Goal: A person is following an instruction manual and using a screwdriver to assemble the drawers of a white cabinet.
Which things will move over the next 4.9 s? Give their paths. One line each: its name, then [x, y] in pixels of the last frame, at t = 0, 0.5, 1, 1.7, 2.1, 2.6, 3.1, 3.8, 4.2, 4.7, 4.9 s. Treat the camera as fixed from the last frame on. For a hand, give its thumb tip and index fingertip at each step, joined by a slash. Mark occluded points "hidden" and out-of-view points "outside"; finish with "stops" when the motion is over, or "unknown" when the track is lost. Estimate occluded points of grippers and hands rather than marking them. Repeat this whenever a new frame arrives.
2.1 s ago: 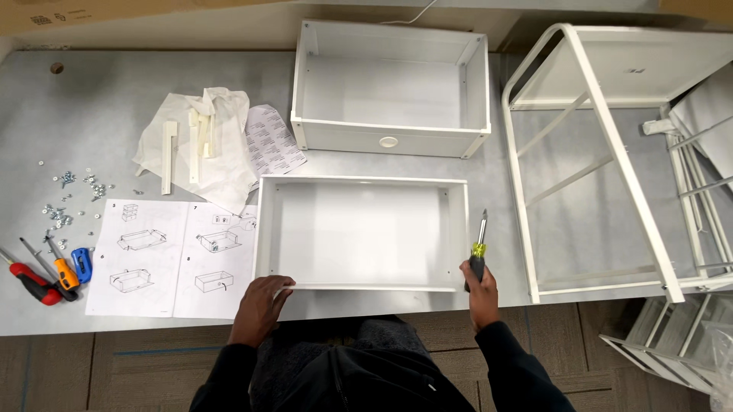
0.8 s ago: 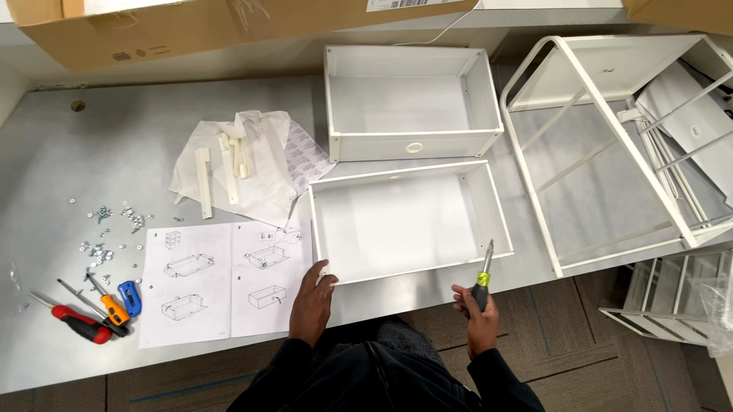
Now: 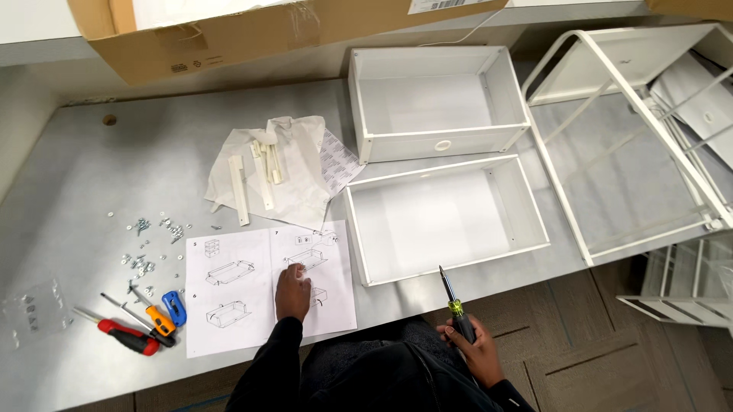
black and yellow-green screwdriver: [456, 309] [466, 337] [446, 338] [441, 337] [434, 335] [426, 330] [421, 322] [416, 315] [399, 315] [407, 320] [412, 326]
small metal screw: hidden hidden hidden hidden hidden hidden hidden hidden [347, 276] [376, 283] [385, 289]
left hand: [307, 280]/[305, 268] [300, 270]/[305, 271] [305, 279]/[301, 274] [291, 287]/[289, 286] [294, 291]/[292, 288] [290, 288]/[289, 288] [295, 289]/[291, 284] [291, 286]/[293, 272] [340, 271]/[338, 269] [374, 282]/[373, 278] [384, 285]/[383, 282]
right hand: [447, 328]/[447, 325] [455, 356]/[456, 351] [439, 360]/[440, 350] [435, 360]/[438, 353] [428, 357]/[432, 350] [423, 353]/[427, 341] [417, 344]/[422, 341] [412, 337]/[415, 332] [399, 334]/[402, 329] [405, 341]/[407, 336] [411, 347]/[413, 339]

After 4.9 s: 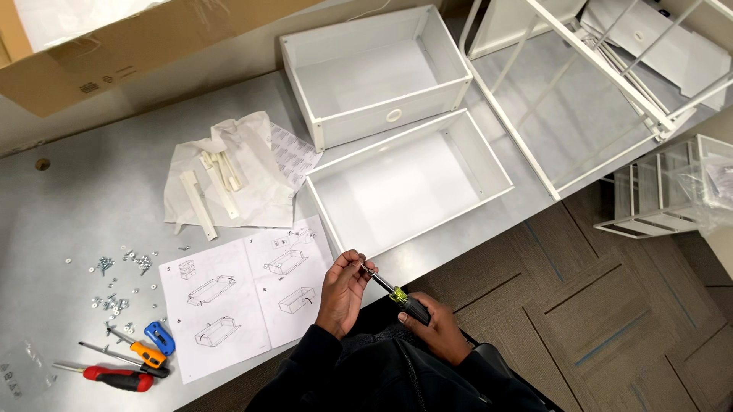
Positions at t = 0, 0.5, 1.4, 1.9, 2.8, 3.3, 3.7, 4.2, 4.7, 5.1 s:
black and yellow-green screwdriver: [397, 295] [432, 297] [528, 245] [535, 236] [528, 223] [525, 218] [529, 214] [525, 210] stops
small metal screw: [362, 265] [408, 258] [514, 209] [521, 206] [509, 199] [507, 196] [501, 196] [499, 193] hidden hidden
left hand: [360, 262]/[359, 260] [405, 254]/[408, 254] [512, 202]/[513, 203] [523, 198]/[507, 186] [505, 194]/[502, 191] [503, 189]/[499, 187] [500, 192]/[491, 188] [497, 190]/[489, 186] [496, 183]/[498, 150] [495, 187]/[496, 167]
right hand: [400, 315]/[401, 308] [433, 315]/[428, 305] [533, 250]/[519, 238] [540, 235]/[524, 234] [533, 223]/[516, 222] [532, 217]/[515, 217] [530, 214]/[523, 215] [527, 210]/[519, 211] stops

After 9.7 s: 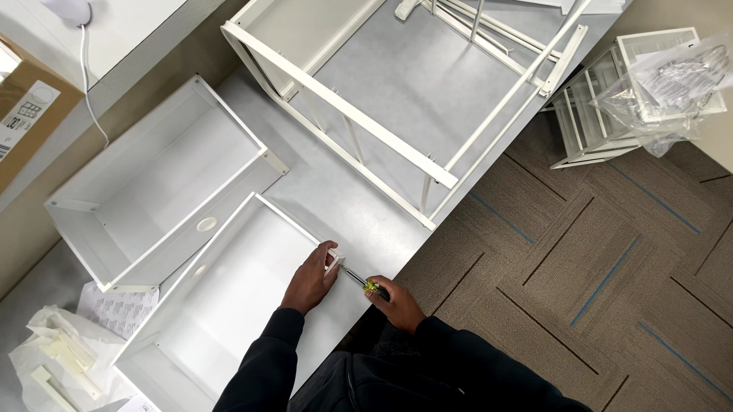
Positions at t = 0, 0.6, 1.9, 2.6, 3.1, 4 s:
black and yellow-green screwdriver: [370, 285] [368, 287] [373, 288] [374, 285] [378, 299] [353, 369]
left hand: [338, 266]/[336, 248] [330, 276]/[336, 248] [335, 272]/[331, 245] [333, 279]/[335, 253] [317, 302]/[309, 275] outside
right hand: [368, 288]/[366, 284] [364, 295]/[366, 287] [365, 293]/[376, 293] [365, 289]/[377, 292] [375, 307]/[377, 307] [349, 381]/[356, 374]

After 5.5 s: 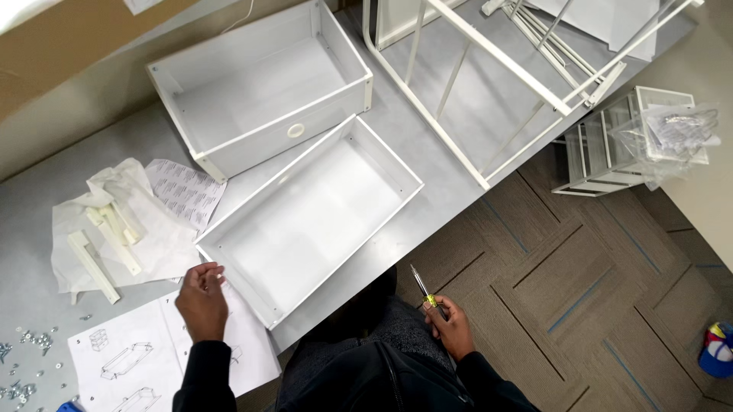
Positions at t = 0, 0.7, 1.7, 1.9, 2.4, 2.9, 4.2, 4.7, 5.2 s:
black and yellow-green screwdriver: [431, 300] [444, 237] [446, 225] [447, 225] stops
left hand: [208, 273]/[217, 269] [384, 206]/[388, 205] [415, 194]/[415, 194] [415, 194]/[414, 194] [416, 194]/[415, 195] [417, 199]/[415, 199] [424, 197]/[424, 202] stops
right hand: [426, 305]/[424, 304] [443, 240]/[438, 243] [442, 224]/[446, 223] [444, 226]/[448, 224] [446, 224]/[448, 223] [445, 226]/[445, 229] [449, 226]/[449, 232] [449, 226]/[447, 231] [449, 227]/[445, 227]

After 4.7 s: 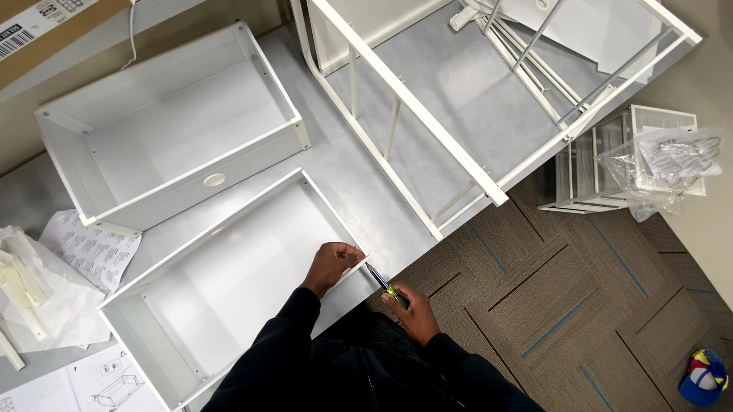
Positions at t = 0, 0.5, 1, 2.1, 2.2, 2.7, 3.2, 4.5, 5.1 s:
black and yellow-green screwdriver: [391, 292] [391, 292] [390, 287] [391, 281] [390, 282] [390, 278] stops
left hand: [358, 256]/[363, 259] [360, 257]/[364, 259] [363, 253]/[365, 255] [359, 248]/[362, 247] [359, 247]/[361, 246] [355, 247]/[358, 245] stops
right hand: [385, 296]/[385, 296] [385, 296]/[386, 289] [386, 297]/[398, 297] [390, 297]/[398, 289] [389, 301]/[404, 292] [393, 293]/[408, 292] [404, 280]/[400, 286] [396, 288]/[405, 278] [403, 277]/[391, 281]

